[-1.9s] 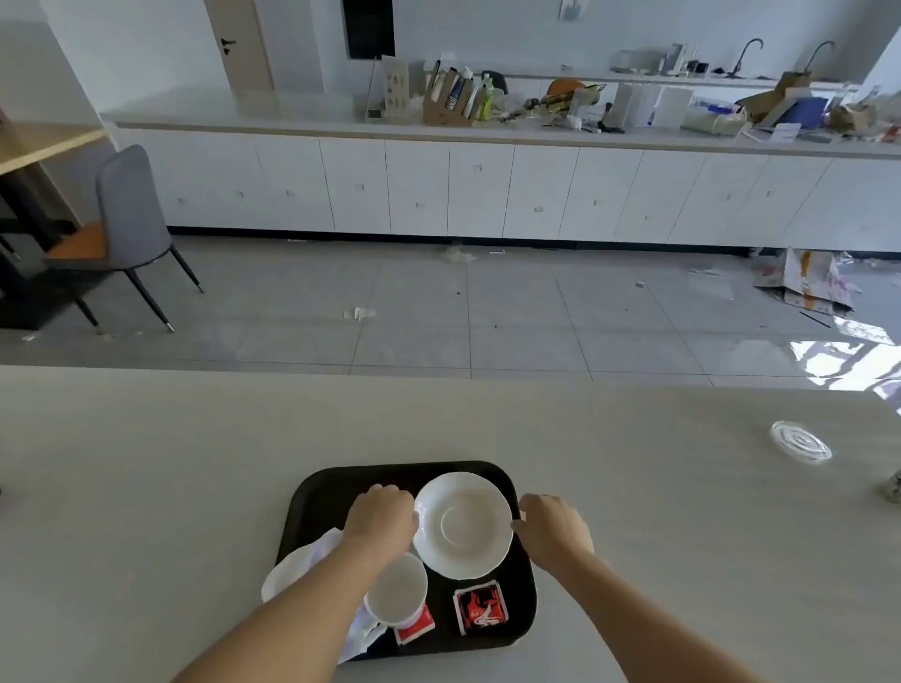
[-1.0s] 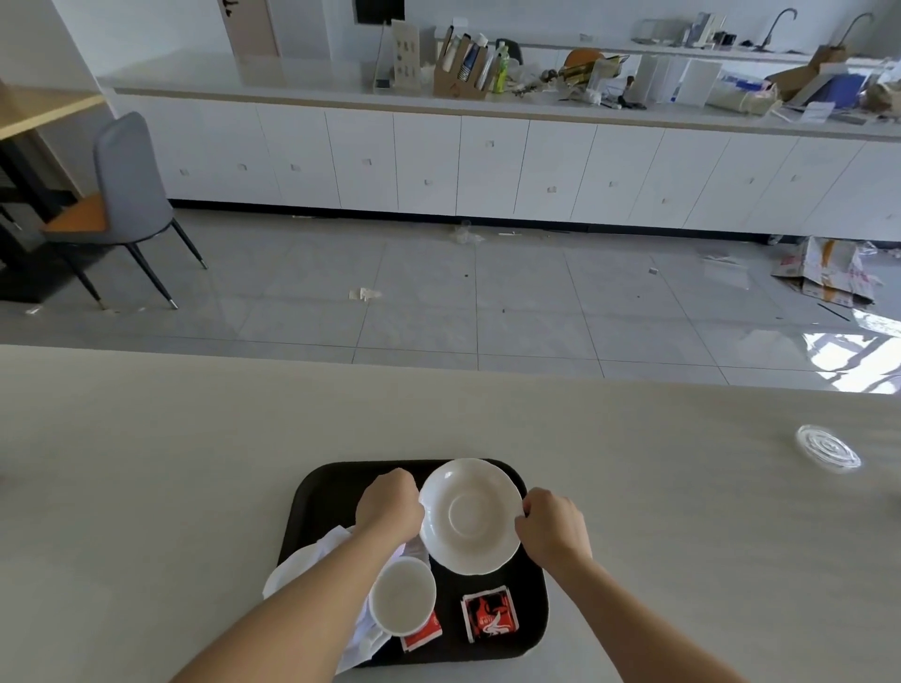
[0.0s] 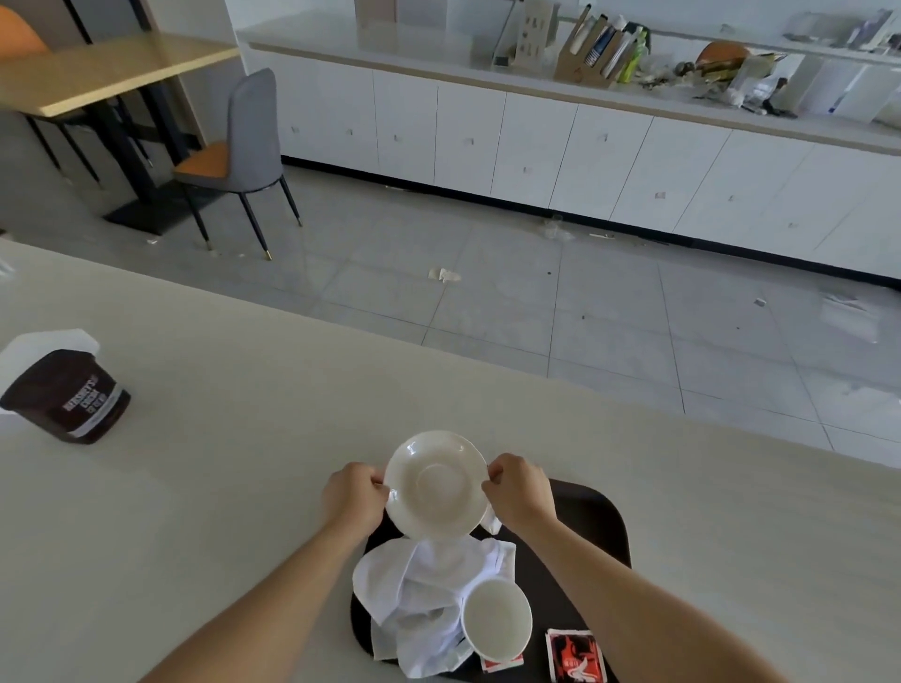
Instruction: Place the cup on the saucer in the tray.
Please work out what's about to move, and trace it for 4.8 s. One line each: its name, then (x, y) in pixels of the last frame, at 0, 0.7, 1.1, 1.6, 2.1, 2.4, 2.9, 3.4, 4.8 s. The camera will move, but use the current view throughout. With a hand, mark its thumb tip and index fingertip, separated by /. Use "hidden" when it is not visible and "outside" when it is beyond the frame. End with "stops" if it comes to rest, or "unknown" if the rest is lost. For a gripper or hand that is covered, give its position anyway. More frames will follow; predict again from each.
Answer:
white saucer: (436, 484) (435, 503) (432, 503) (430, 512) stops
white cup: (496, 620) (496, 620) (496, 620) (496, 620) (493, 621) (514, 611) (494, 504) (442, 495) (432, 501)
white cloth napkin: (424, 600) (424, 600) (424, 600) (443, 619) (438, 628) (435, 631) (435, 640) (431, 633) (427, 644)
left hand: (370, 496)/(373, 497) (374, 516)/(380, 522) (374, 529)/(390, 510) (423, 594)/(428, 571) (425, 631)/(429, 609) (426, 635)/(427, 622) (425, 660)/(432, 635) (437, 670)/(441, 635) (424, 646)/(448, 612)
right hand: (497, 488)/(492, 489) (495, 508)/(487, 506) (487, 508)/(484, 504) (541, 596)/(540, 607) outside/(502, 582) (491, 658)/(527, 579) (477, 544)/(512, 472) (435, 536)/(446, 464) (418, 534)/(440, 557)

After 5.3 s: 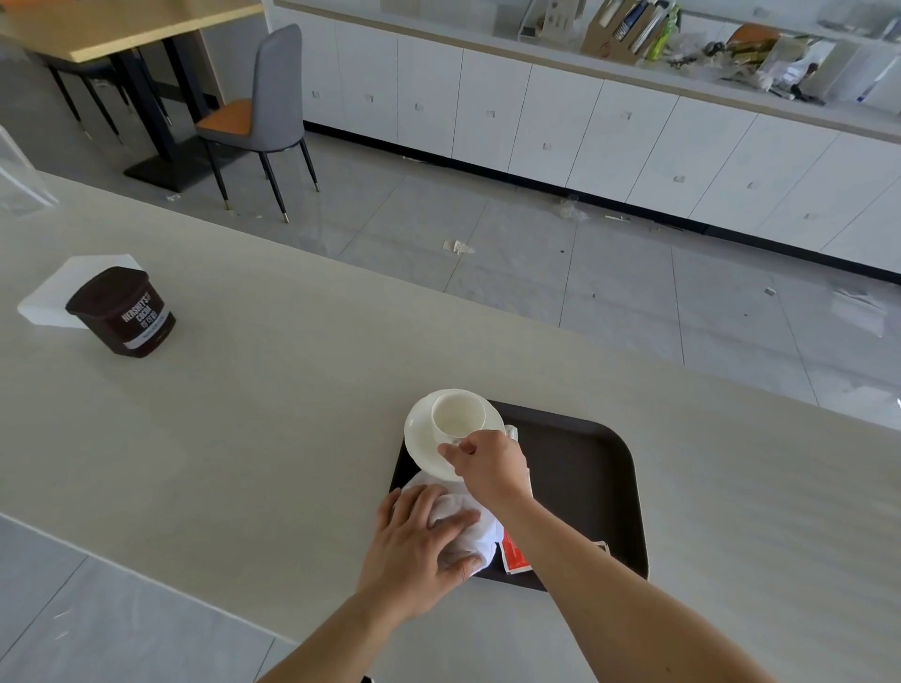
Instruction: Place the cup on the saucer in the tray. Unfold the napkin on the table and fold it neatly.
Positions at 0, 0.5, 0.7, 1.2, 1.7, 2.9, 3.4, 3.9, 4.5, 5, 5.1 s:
white cloth napkin: (456, 524) (456, 522) (456, 522) (452, 525) (441, 518) (707, 521) outside (822, 630) outside outside outside
left hand: (481, 557)/(474, 515) (481, 557)/(473, 517) (481, 558)/(473, 517) (411, 509)/(418, 478) (384, 503)/(398, 506) (644, 520)/(635, 510) (822, 585)/(800, 565) (731, 595)/(722, 570) (761, 576)/(723, 546) (720, 530)/(693, 528) (729, 536)/(701, 541)
right hand: (444, 442)/(460, 460) (447, 443)/(464, 470) (446, 447)/(464, 473) (459, 526)/(480, 487) (484, 527)/(466, 501) (742, 560)/(753, 531) outside outside/(891, 653) outside (872, 629)/(883, 628) outside

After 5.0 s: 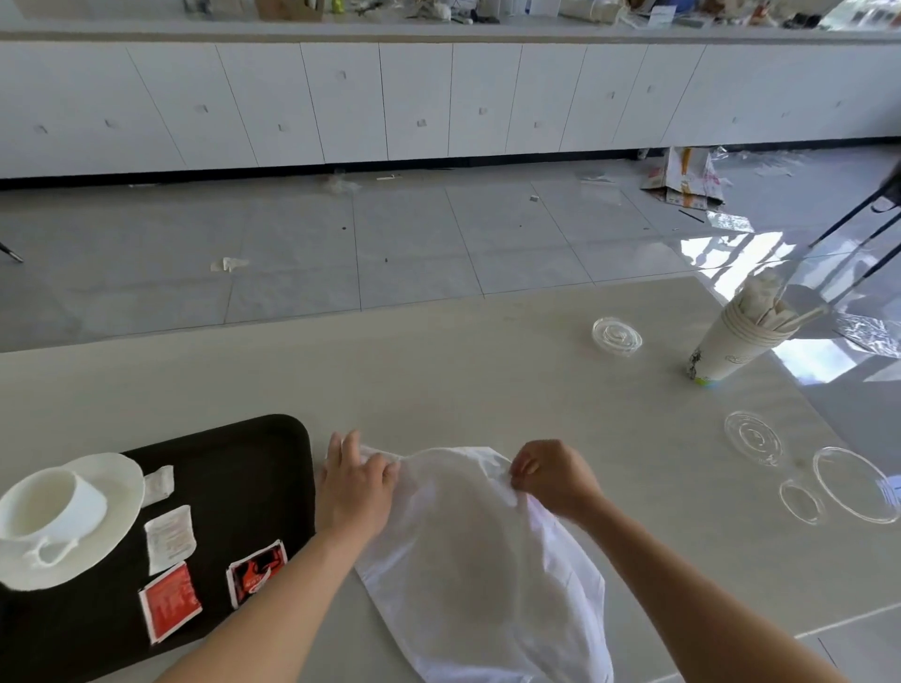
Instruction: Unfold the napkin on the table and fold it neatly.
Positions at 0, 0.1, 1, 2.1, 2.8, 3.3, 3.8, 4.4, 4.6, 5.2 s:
white cloth napkin: (481, 566) (484, 560) (540, 440) (518, 518) (526, 518) (520, 505) (517, 509) (507, 503) (493, 515) (483, 509)
left hand: (392, 464)/(384, 471) (399, 466)/(386, 482) (443, 496)/(444, 495) (429, 450)/(403, 448) (457, 442)/(457, 428) (398, 414)/(371, 380) (418, 438)/(397, 431) (436, 480)/(440, 441) (446, 530)/(436, 476) outside/(396, 673)
right hand: (520, 484)/(516, 482) (527, 456)/(523, 454) (586, 524)/(565, 507) (571, 529)/(587, 476) (567, 529)/(582, 483) (567, 523)/(581, 486) (572, 523)/(591, 496) (547, 501)/(572, 459) (544, 524)/(557, 468) (625, 595)/(629, 584)

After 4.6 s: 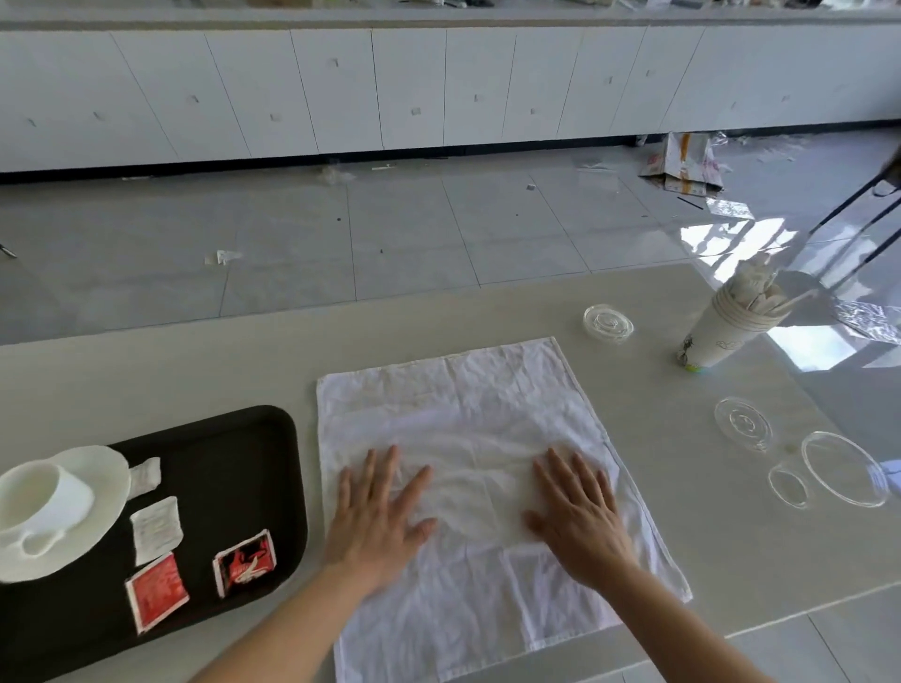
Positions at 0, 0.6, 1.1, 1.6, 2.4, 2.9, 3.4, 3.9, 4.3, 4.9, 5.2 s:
white cloth napkin: (479, 500) (468, 494) (477, 488) (465, 486) (460, 456) (456, 442) (458, 445) (465, 447) (460, 454) stops
left hand: (432, 516)/(423, 463) outside/(381, 656) (369, 652)/(363, 663) (381, 647)/(357, 632) (326, 455)/(321, 453) (336, 395)/(337, 404) (330, 382)/(328, 387) (361, 417)/(362, 404) (397, 453)/(371, 419) (382, 513)/(377, 503) (386, 558)/(384, 562)
right hand: (530, 509)/(545, 454) (610, 577)/(614, 566) (650, 592)/(646, 589) (645, 536)/(643, 546) (608, 408)/(613, 419) (559, 350)/(561, 359) (541, 330)/(546, 339) (540, 351)/(543, 333) (490, 435)/(493, 393) (534, 460)/(540, 414) (556, 482)/(558, 437)

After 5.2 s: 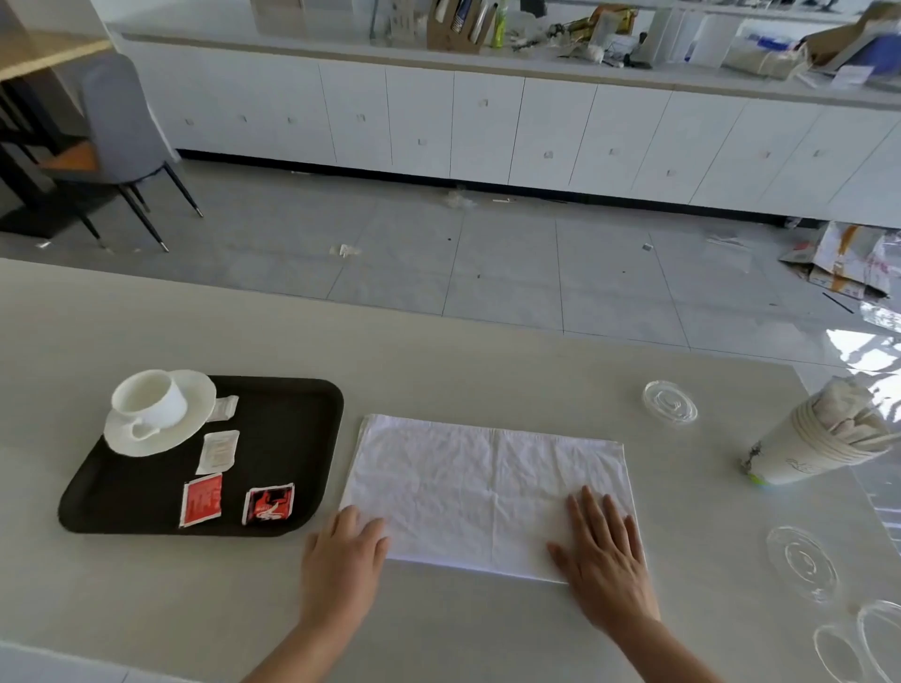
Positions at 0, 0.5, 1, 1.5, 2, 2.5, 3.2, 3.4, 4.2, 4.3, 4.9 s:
white cloth napkin: (493, 496) (489, 492) (489, 492) (512, 495) (536, 485) (551, 503) (545, 516) (513, 516) (437, 513) (438, 512) (435, 526)
left hand: (377, 547)/(375, 550) (341, 542)/(333, 551) (346, 535)/(331, 517) (421, 481)/(425, 461) (548, 512)/(566, 491) (628, 573)/(652, 555) (550, 534)/(528, 483) (513, 543)/(492, 491) (373, 621)/(378, 606) (360, 608)/(369, 604) (386, 611)/(386, 566)
right hand: (558, 542)/(577, 500) (557, 545)/(578, 497) (557, 544)/(578, 496) (521, 468)/(518, 477) (543, 421)/(542, 417) (629, 467)/(629, 464) (617, 534)/(621, 516) (583, 535)/(587, 516) (495, 577)/(501, 580) (492, 588)/(498, 585) (514, 578)/(507, 580)

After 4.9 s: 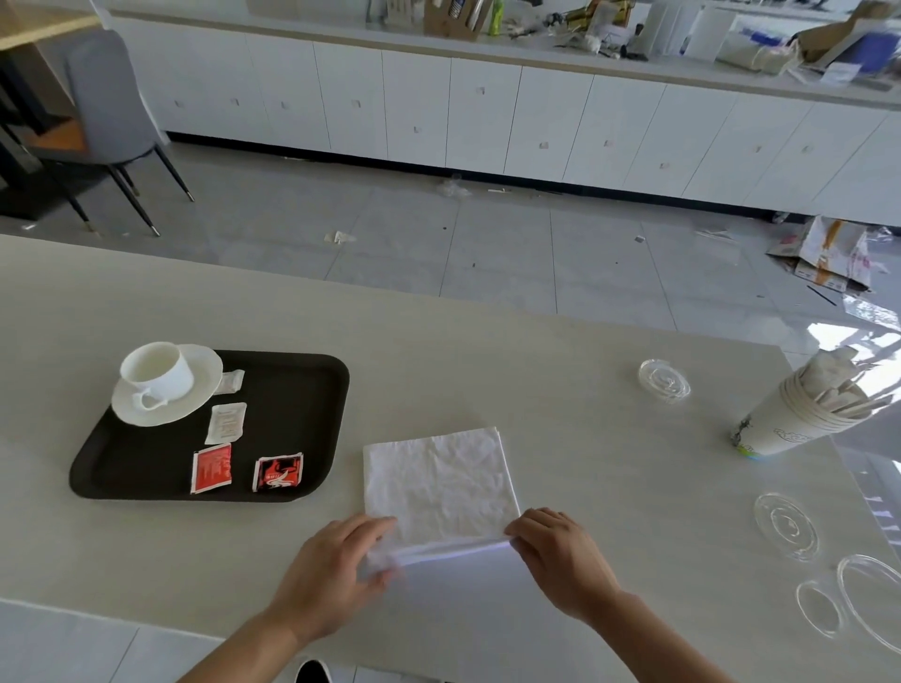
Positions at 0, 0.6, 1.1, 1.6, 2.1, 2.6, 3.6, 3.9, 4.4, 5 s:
white cloth napkin: (439, 496) (441, 489) (434, 479) (436, 479) (435, 479) (435, 479) (435, 479) (441, 481) (444, 480) (487, 468)
left hand: (399, 567)/(396, 528) (378, 520)/(371, 535) (368, 486)/(367, 490) (368, 476)/(363, 485) (417, 487)/(399, 447) (414, 491)/(391, 451) (389, 490)/(360, 491) (390, 492)/(362, 494) (387, 490)/(384, 495) (477, 471)/(473, 454)
right hand: (519, 539)/(512, 541) (496, 469)/(493, 468) (479, 440)/(482, 441) (479, 433)/(485, 434) (423, 474)/(425, 434) (455, 475)/(471, 428) (427, 493)/(434, 474) (475, 489)/(466, 462) (485, 496)/(468, 468) (491, 460)/(474, 473)

